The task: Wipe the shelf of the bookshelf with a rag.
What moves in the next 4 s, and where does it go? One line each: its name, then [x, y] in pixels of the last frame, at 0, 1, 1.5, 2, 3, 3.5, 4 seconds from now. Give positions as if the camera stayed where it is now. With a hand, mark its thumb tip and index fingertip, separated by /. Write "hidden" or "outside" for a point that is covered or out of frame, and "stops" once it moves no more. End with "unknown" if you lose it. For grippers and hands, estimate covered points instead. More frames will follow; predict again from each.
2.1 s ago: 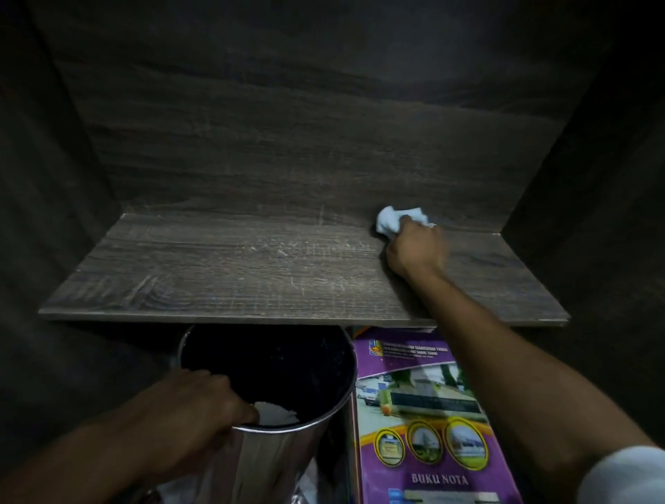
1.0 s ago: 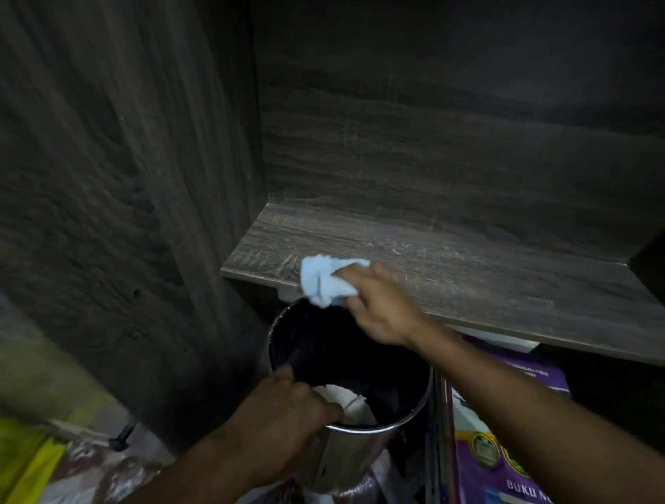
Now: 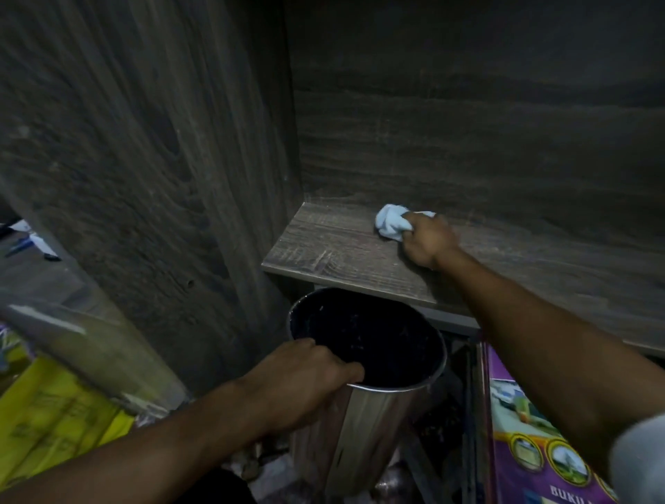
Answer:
light blue rag: [395, 221] [310, 210] [317, 235] [382, 271] [596, 242] [471, 276] [423, 301]
round waste bin with silver rim: [364, 374] [336, 357] [336, 353] [370, 381] [432, 402] [427, 406] [412, 405]
left hand: [331, 384]/[350, 376] [309, 375]/[328, 356] [305, 371]/[317, 353] [329, 399]/[346, 387] [394, 421]/[405, 405] [385, 418]/[400, 417] [384, 418]/[389, 416]
right hand: [403, 234]/[395, 232] [310, 217]/[304, 209] [326, 237]/[321, 245] [403, 290]/[375, 280] [592, 272]/[594, 248] [473, 311]/[471, 278] [445, 316]/[420, 310]

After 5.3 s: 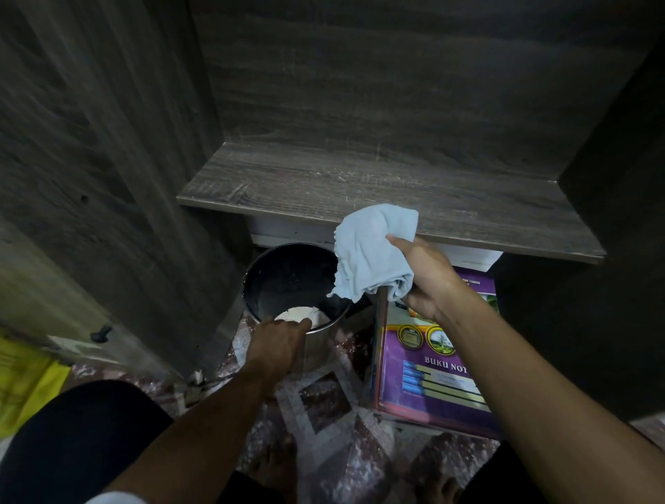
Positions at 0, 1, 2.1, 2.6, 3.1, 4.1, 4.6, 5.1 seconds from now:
light blue rag: [372, 250] [399, 260] [638, 95] outside outside outside outside outside
round waste bin with silver rim: [297, 293] [325, 310] stops
left hand: [293, 342]/[302, 328] [393, 247]/[374, 234] [643, 83]/[654, 47] outside outside outside outside outside
right hand: [382, 242]/[372, 242] [407, 244]/[392, 240] outside outside outside outside outside outside

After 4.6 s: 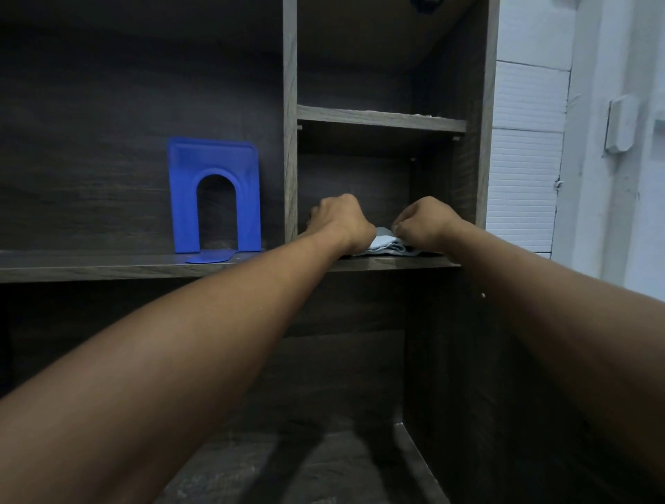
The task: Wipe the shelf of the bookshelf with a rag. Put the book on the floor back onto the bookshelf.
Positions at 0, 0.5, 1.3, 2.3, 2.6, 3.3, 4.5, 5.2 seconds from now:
left hand: [362, 227]/[351, 219] [371, 247]/[367, 175] outside/[312, 414] outside outside outside outside outside
right hand: [405, 226]/[396, 233] [404, 248]/[402, 193] outside/[371, 427] outside outside outside outside outside

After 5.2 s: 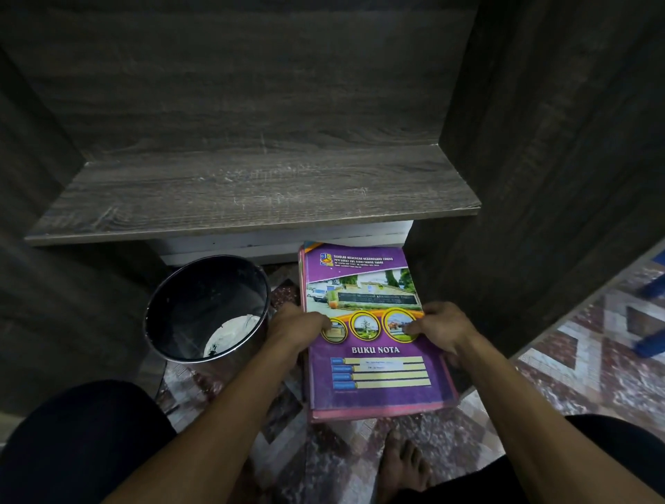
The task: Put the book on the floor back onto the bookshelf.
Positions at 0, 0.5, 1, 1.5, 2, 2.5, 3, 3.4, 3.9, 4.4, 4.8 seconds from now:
purple Buku Nota notebook: [367, 325] [371, 323] [365, 324] [362, 319] [362, 321] [356, 324] [353, 327] [352, 338] [352, 353] [337, 341] [279, 199]
pink Science workbook: [379, 412] [382, 408] [372, 410] [372, 404] [370, 396] [367, 392] [362, 393] [359, 418] [368, 449] [366, 477] [302, 305]
left hand: [330, 325]/[324, 320] [350, 330]/[339, 309] [338, 324]/[323, 302] [331, 323]/[330, 305] [337, 324]/[329, 295] [330, 327]/[323, 301] [323, 326]/[316, 301] [324, 340]/[318, 308] [322, 353]/[311, 321] [297, 335]/[280, 284] [250, 213]/[236, 174]
right hand: [401, 333]/[405, 322] [395, 331]/[399, 327] [389, 327]/[394, 322] [398, 322]/[392, 319] [402, 328]/[401, 296] [406, 332]/[400, 305] [401, 337]/[429, 313] [385, 345]/[395, 318] [401, 355]/[407, 311] [416, 328]/[419, 262] [341, 207]/[359, 158]

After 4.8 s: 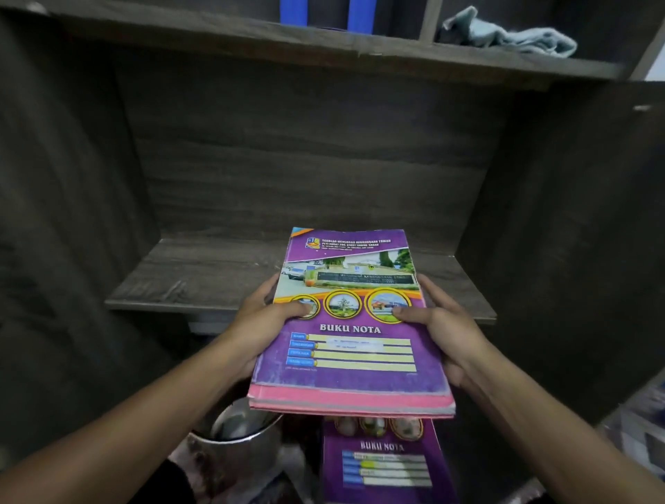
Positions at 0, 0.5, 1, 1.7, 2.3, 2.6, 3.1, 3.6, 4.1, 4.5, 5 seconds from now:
purple Buku Nota notebook: [347, 304] [343, 286] [342, 293] [337, 302] [336, 293] [340, 298] [251, 237] [130, 178] [104, 195] stops
pink Science workbook: [350, 397] [342, 361] [343, 372] [338, 384] [341, 368] [334, 375] [348, 323] [343, 319] stops
left hand: [317, 310]/[310, 278] [312, 298]/[312, 274] [300, 309]/[304, 296] [301, 324]/[282, 329] [285, 302]/[296, 297] [282, 315]/[301, 311] [221, 282]/[227, 234] [146, 245]/[131, 216] [129, 264]/[115, 262] [134, 268]/[123, 271] [139, 290]/[118, 287]
right hand: [389, 313]/[402, 273] [373, 305]/[381, 277] [371, 308]/[384, 278] [375, 311]/[379, 286] [392, 308]/[398, 289] [392, 308]/[396, 285] [392, 311]/[392, 295] [396, 310]/[392, 298] [394, 311]/[392, 296] stops

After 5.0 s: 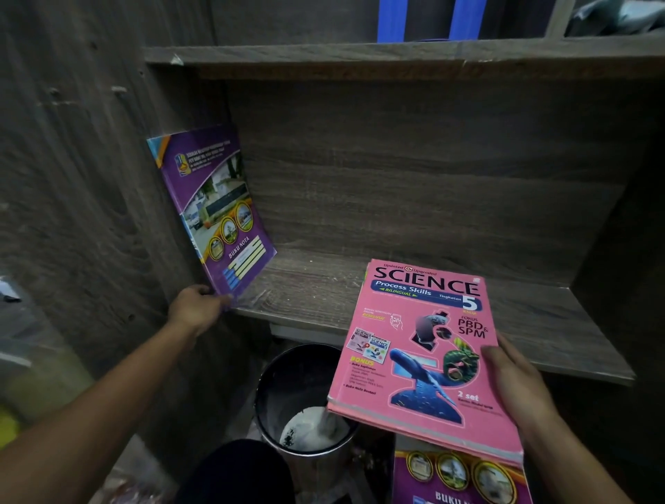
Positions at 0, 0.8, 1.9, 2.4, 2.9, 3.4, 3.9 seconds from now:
purple Buku Nota notebook: [216, 212] [183, 223] stops
pink Science workbook: [424, 350] [429, 337] [379, 318] [237, 200] [219, 206] [221, 214] [222, 215]
pink and green Kokurikulum books: hidden hidden [465, 343] [423, 334] stops
left hand: [233, 295]/[217, 291] [379, 348]/[367, 356] [329, 347]/[343, 299] [247, 262]/[240, 216] [234, 278]/[223, 263] [230, 299]/[213, 292] [324, 317]/[305, 339]

